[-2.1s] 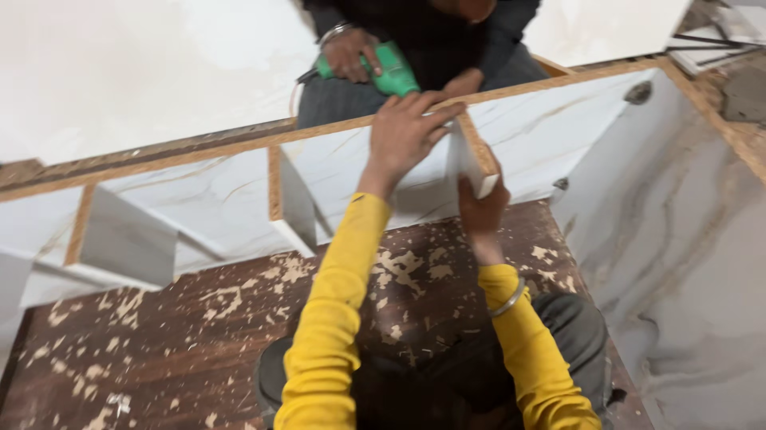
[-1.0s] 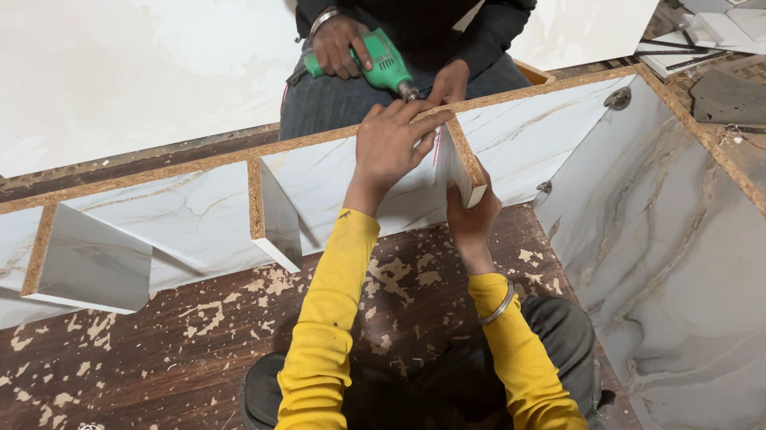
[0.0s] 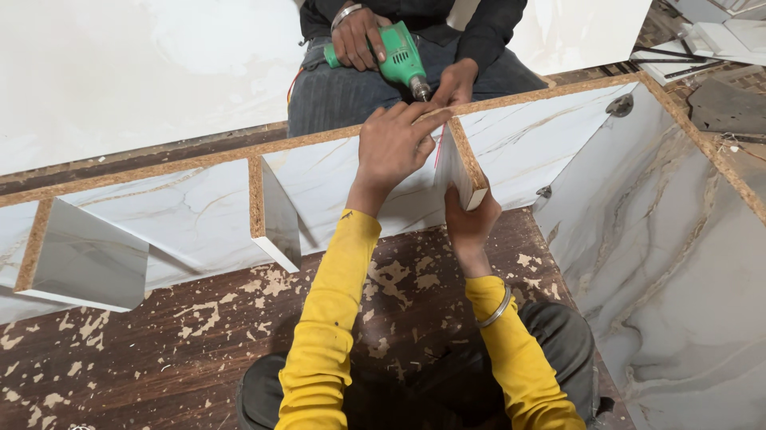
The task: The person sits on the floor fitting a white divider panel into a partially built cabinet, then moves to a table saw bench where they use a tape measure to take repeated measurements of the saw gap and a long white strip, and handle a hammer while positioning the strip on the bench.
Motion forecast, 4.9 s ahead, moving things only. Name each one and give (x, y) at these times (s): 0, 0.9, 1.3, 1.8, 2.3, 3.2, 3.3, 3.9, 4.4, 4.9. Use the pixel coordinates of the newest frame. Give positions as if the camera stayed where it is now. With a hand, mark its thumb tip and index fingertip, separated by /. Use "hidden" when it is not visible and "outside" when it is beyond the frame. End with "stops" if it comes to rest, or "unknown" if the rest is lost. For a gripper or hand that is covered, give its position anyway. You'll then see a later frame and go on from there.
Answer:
small white marble-pattern divider panel: (461, 165) (462, 163) (463, 164) (462, 161) (459, 163) (448, 155) (448, 155) (448, 159) stops
left hand: (427, 137)/(448, 112) (431, 138)/(453, 115) (435, 138)/(455, 115) (430, 136)/(451, 113) (428, 138)/(449, 116) (419, 132)/(413, 103) (412, 137)/(396, 111) (434, 131)/(441, 114) stops
right hand: (454, 184)/(470, 170) (453, 182)/(470, 168) (454, 183)/(468, 170) (452, 181)/(467, 169) (448, 183)/(461, 175) (441, 174)/(455, 161) (439, 174)/(451, 159) (439, 178)/(453, 160) (449, 175)/(459, 158) (449, 178)/(456, 156)

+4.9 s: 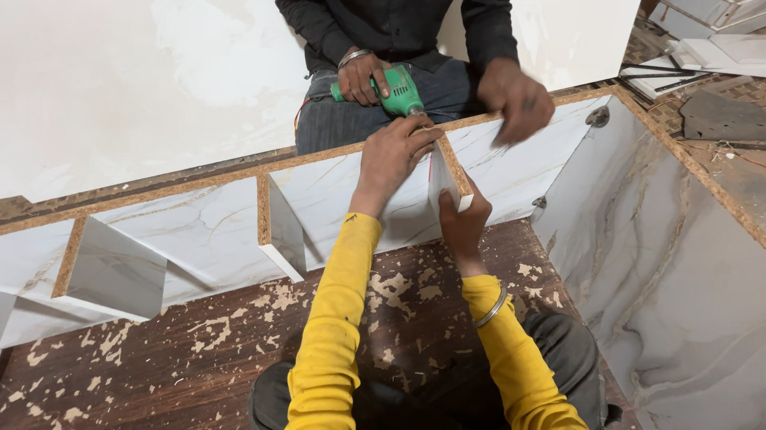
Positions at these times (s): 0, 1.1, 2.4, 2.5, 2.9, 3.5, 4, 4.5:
small white marble-pattern divider panel: (450, 174) (445, 164) (458, 174) (460, 175) (464, 175) (460, 173) (452, 185) (452, 190)
left hand: (434, 148)/(438, 132) (404, 150)/(376, 133) (433, 140)/(444, 129) (436, 138)/(447, 127) (438, 137)/(451, 125) (440, 141)/(450, 126) (432, 151)/(439, 120) (431, 152)/(437, 127)
right hand: (446, 191)/(453, 171) (440, 175)/(452, 156) (451, 183)/(461, 169) (451, 184)/(464, 169) (457, 183)/(471, 173) (453, 183)/(465, 172) (529, 176)/(500, 175) (506, 185)/(502, 188)

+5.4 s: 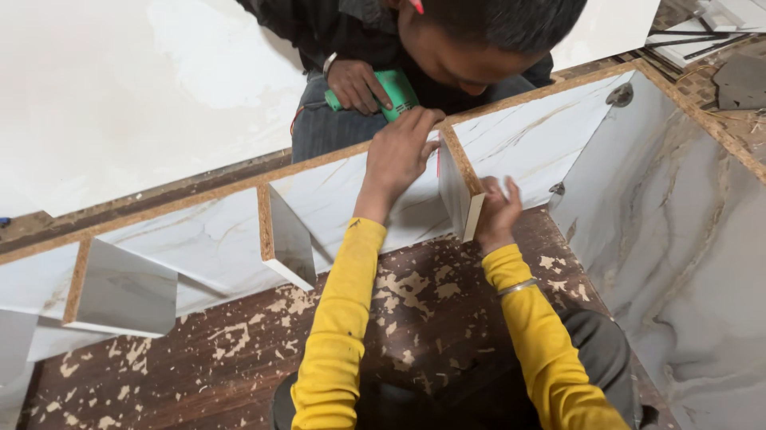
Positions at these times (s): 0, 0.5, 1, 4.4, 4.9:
small white marble-pattern divider panel: (461, 183) (457, 181) (455, 172) hidden (455, 158)
left hand: (439, 143)/(441, 117) (429, 140)/(432, 125) (376, 163)/(334, 150) (367, 117)/(353, 87) (350, 128)/(346, 107)
right hand: (511, 166)/(482, 164) (469, 198)/(466, 181) (570, 163)/(541, 176) (455, 146)/(484, 133) (443, 162)/(477, 150)

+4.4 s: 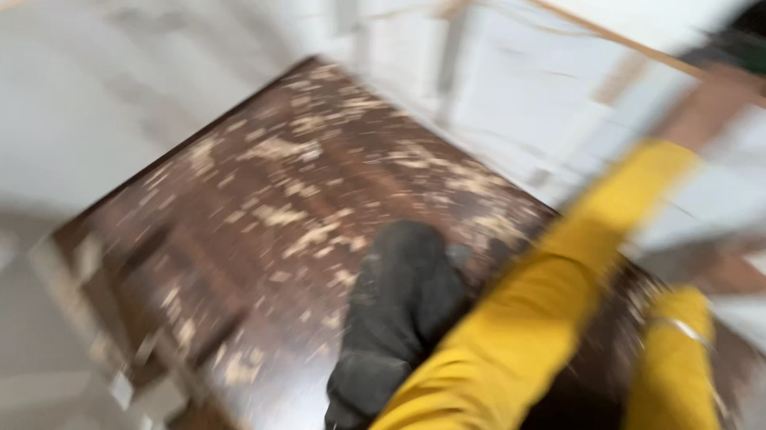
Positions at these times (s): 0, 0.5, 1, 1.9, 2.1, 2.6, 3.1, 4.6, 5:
left hand: (719, 116)/(750, 77) (682, 112)/(707, 91) (686, 107)/(705, 100) (682, 112)/(707, 102) (691, 107)/(712, 100) (686, 108)/(707, 98) (683, 103)/(703, 96) (672, 103)/(692, 97) (663, 109)/(690, 98)
right hand: (738, 232)/outside (758, 217)/outside (755, 223)/outside (764, 220)/outside (758, 223)/(763, 238) (754, 225)/(755, 238) (750, 221)/(750, 235) (743, 219)/(752, 232) (744, 218)/(744, 231)

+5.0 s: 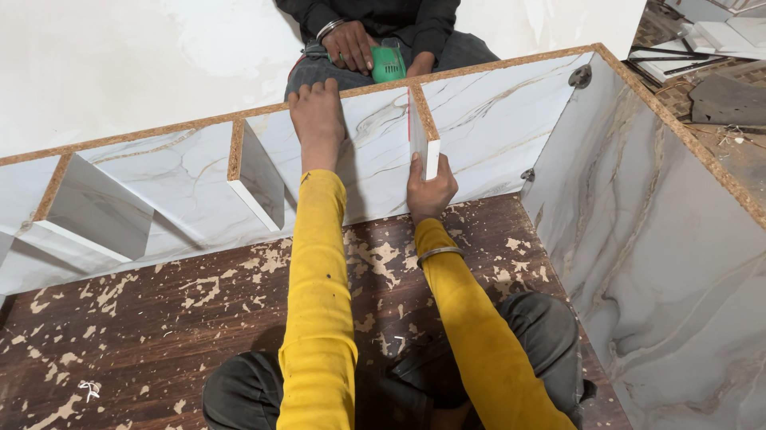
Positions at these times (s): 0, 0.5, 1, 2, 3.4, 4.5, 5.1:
left hand: (327, 106)/(333, 89) (326, 109)/(331, 89) (326, 102)/(331, 90) (327, 103)/(332, 89) (327, 104)/(332, 88) (347, 124)/(336, 87) (353, 133)/(334, 87)

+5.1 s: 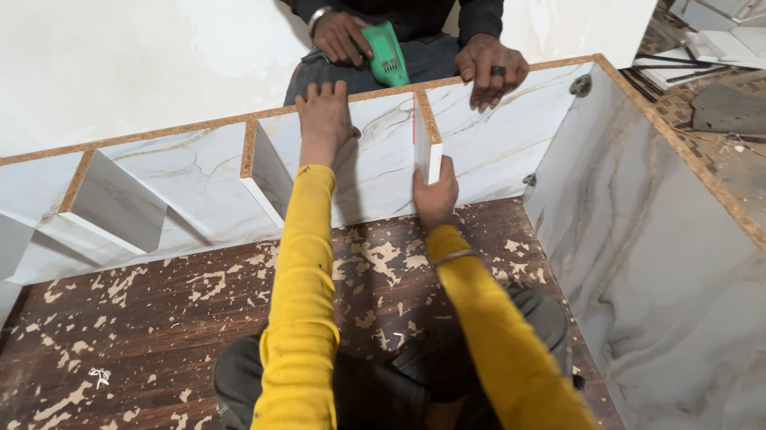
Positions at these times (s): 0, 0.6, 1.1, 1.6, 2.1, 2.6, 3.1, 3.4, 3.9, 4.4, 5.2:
small white marble-pattern divider panel: (427, 139) (373, 177) (334, 205) hidden hidden hidden hidden hidden hidden hidden hidden
left hand: (359, 135)/(342, 90) (358, 132)/(346, 85) (335, 147)/(322, 142) (112, 296)/(74, 282) unknown
right hand: (407, 147)/(428, 141) (364, 118)/(358, 71) (453, 145)/(449, 108) unknown

